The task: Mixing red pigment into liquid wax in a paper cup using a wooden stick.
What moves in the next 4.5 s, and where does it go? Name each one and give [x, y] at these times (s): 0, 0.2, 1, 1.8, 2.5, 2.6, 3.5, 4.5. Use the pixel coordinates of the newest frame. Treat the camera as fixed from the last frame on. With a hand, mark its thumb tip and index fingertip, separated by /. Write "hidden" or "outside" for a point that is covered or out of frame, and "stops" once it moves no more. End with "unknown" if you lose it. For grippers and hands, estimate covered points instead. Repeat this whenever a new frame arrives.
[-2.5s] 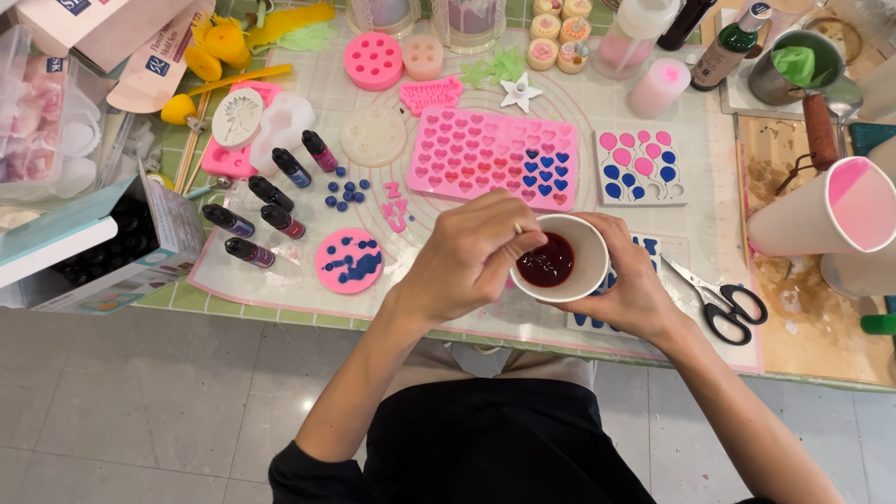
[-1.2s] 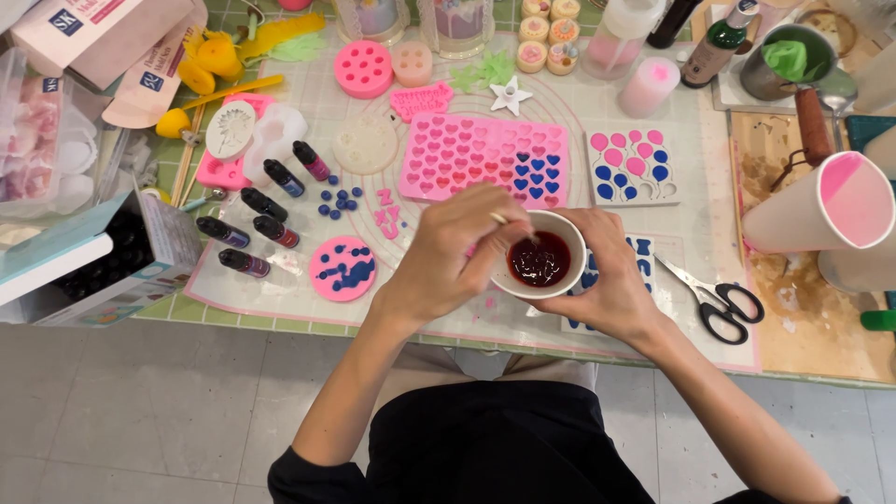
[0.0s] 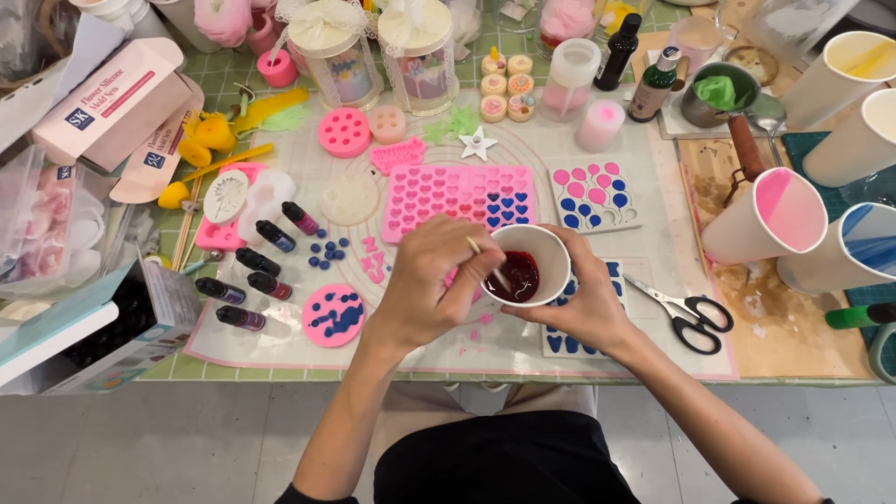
white paper cup of red wax: [525, 266] [529, 268] [546, 276] [535, 281] [520, 274] [517, 272] [510, 264] [518, 284]
thin wooden stirring stick: [484, 259] [489, 254] [527, 276] [501, 260] [479, 239] [484, 246] [570, 237] [571, 255]
left hand: [502, 258]/[493, 258] [509, 257]/[496, 258] [541, 283]/[527, 278] [523, 268]/[512, 266] [500, 248]/[495, 249] [501, 248]/[494, 251] [508, 324]/[465, 207] [516, 322]/[498, 244]
right hand: [511, 312]/[536, 231] [513, 313]/[539, 231] [522, 316]/[553, 234] [520, 320]/[544, 242] [510, 316]/[531, 238] [505, 314]/[526, 237] [547, 246]/[547, 246] [548, 254]/[549, 273]

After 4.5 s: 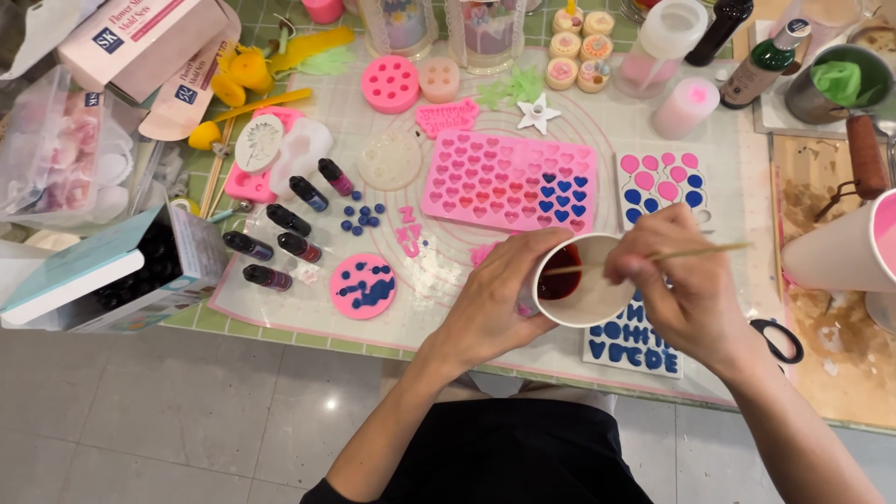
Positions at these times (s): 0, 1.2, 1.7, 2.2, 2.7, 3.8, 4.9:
white paper cup of red wax: [580, 280] [560, 281] [586, 264] [672, 235] [743, 158] [618, 201] [597, 212]
thin wooden stirring stick: [651, 258] [633, 254] [663, 298] [800, 260] [879, 194] [741, 215] [778, 208]
small round peach silicone mold: [440, 78] [440, 78] [440, 78] [437, 82] [513, 91] [593, 120] [593, 120]
left hand: [569, 319]/[564, 233] [549, 324]/[545, 240] [577, 314]/[579, 225] [437, 93]/[431, 50] [521, 106]/[501, 68] [603, 240]/[612, 156] [585, 256]/[590, 169]
right hand: [623, 253]/[620, 274] [606, 253]/[609, 278] [583, 326]/[587, 222] [661, 280]/[699, 186] [710, 198]/[789, 108] [687, 205]/[692, 204] [772, 167]/[739, 220]

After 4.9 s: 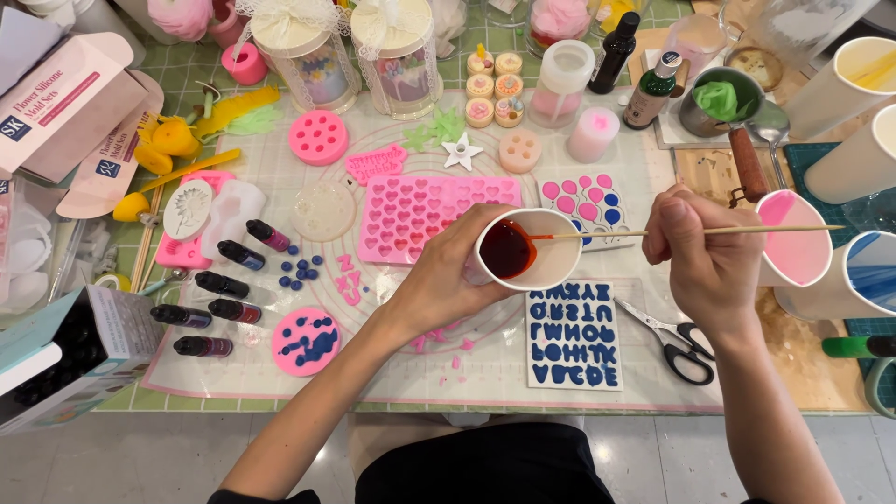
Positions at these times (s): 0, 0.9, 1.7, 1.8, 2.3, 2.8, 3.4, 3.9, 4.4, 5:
white paper cup of red wax: [528, 249] [524, 260] [494, 277] [489, 283] [493, 325] [505, 353] [512, 351] [516, 328] [522, 308] [488, 317]
thin wooden stirring stick: [686, 232] [703, 235] [705, 236] [689, 243] [634, 275] [673, 320] [652, 313] [659, 290] [633, 279] [617, 255]
left hand: [523, 292]/[515, 209] [524, 310]/[508, 220] [501, 316]/[485, 235] [496, 317]/[481, 240] [504, 341]/[493, 274] [556, 391]/[516, 300] [545, 360]/[503, 300] [509, 339]/[499, 279] [534, 346]/[505, 268] [452, 358]/[396, 291]
right hand: [673, 196]/[656, 245] [666, 212]/[658, 254] [657, 218]/[652, 273] [628, 233]/[639, 286] [560, 291]/[594, 318] [580, 333]/[609, 361] [561, 331]/[590, 356] [595, 290]/[616, 326] [587, 279]/[601, 311] [567, 294]/[565, 252]

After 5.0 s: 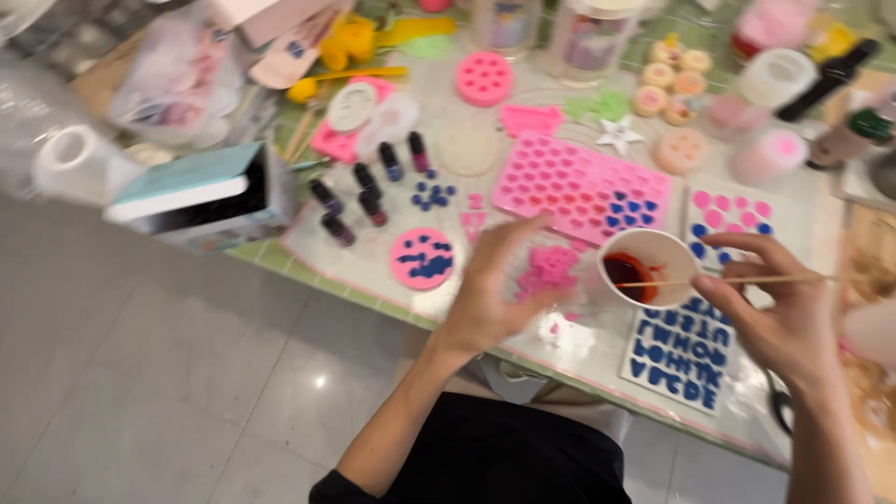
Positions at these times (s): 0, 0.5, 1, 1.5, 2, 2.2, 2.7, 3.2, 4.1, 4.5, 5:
small dark red pigment bottle: [339, 231] [331, 234] [592, 283] [631, 294] [626, 293] [619, 293] [531, 319] [463, 307] [418, 273] [424, 279] [415, 281]
black pigment bottle cap: [330, 221] [325, 226] [612, 265] [677, 276] [673, 276] [669, 281] [561, 314] [495, 307] [446, 267] [451, 274] [440, 272]
teal-lidded cardboard box of pigment bottles: [203, 199] [203, 199] [203, 199] [203, 199] [203, 199] [203, 199] [203, 199] [203, 199] [203, 199] [226, 174] [231, 176]
left hand: [571, 299]/[546, 217] [352, 237]/[322, 231] [586, 320]/[603, 253] [636, 332]/[625, 270] [632, 323]/[622, 276] [619, 316]/[623, 277] [521, 295]/[549, 329] [456, 314]/[473, 303] [348, 246]/[354, 232] [215, 174]/[203, 128] [279, 195]/[273, 168]
right hand: [697, 284]/[711, 243] [724, 326]/[751, 249] [656, 315]/[658, 244] [663, 291]/[656, 266] [658, 293]/[652, 268] [653, 296]/[649, 272] [566, 345]/[543, 314] [485, 320]/[483, 295] [425, 290]/[423, 252] [427, 296]/[426, 258] [423, 296]/[418, 266]

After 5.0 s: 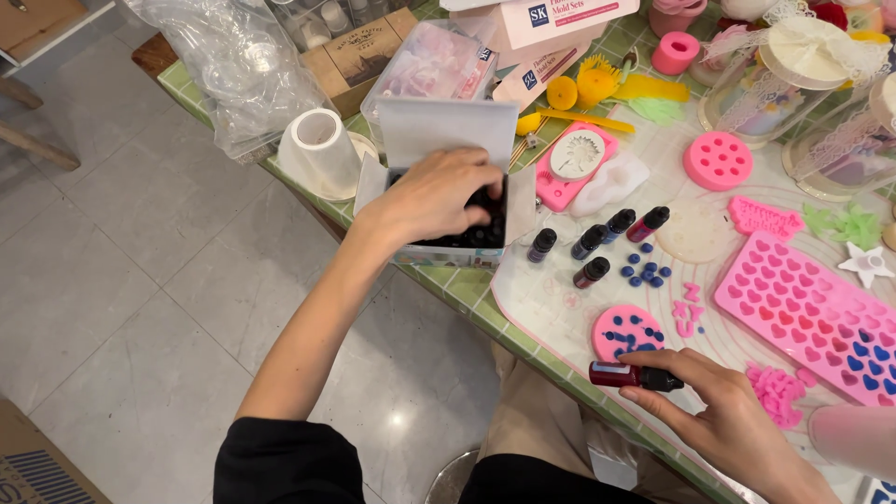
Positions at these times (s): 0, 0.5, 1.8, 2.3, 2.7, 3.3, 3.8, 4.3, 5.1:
small dark red pigment bottle: [620, 375] [626, 373] [788, 383] outside outside outside outside outside [669, 347]
black pigment bottle cap: [662, 379] [667, 378] outside outside outside outside outside outside [671, 326]
teal-lidded cardboard box of pigment bottles: [445, 199] [446, 201] [394, 205] stops
left hand: [486, 232]/[490, 203] [427, 204]/[465, 192] [792, 414]/[802, 375] outside outside outside outside outside [663, 375]/[641, 349]
right hand: [632, 397]/[627, 358] [637, 397]/[631, 356] outside outside outside outside outside outside [893, 500]/outside

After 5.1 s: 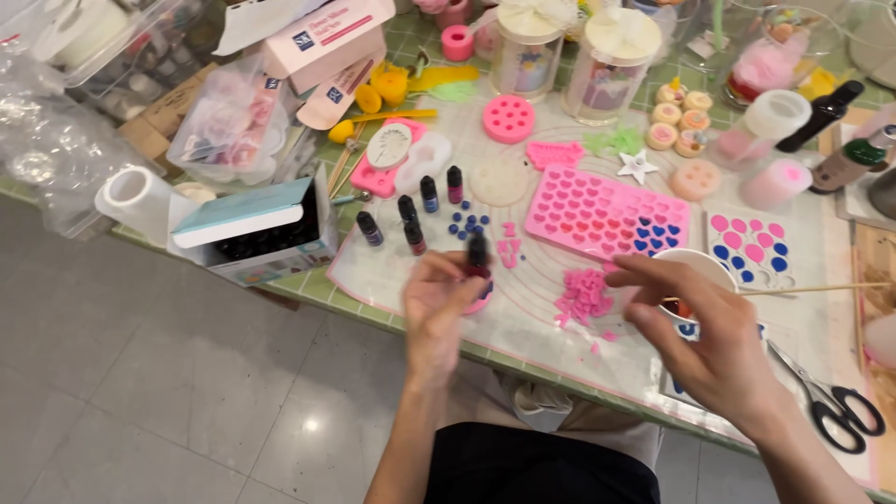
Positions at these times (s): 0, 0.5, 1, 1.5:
white paper cup of red wax: [692, 280] [692, 280] [692, 280] [676, 317]
small dark red pigment bottle: [479, 262] [382, 249] stops
black pigment bottle cap: [477, 245] [379, 240] stops
left hand: [483, 286]/[463, 272] [391, 256]/[367, 239] [635, 281]/[631, 254] [699, 293]/[709, 277]
right hand: [630, 312]/[619, 259] [886, 387]/[840, 364] [663, 356]/[724, 243] [657, 346]/[679, 283]

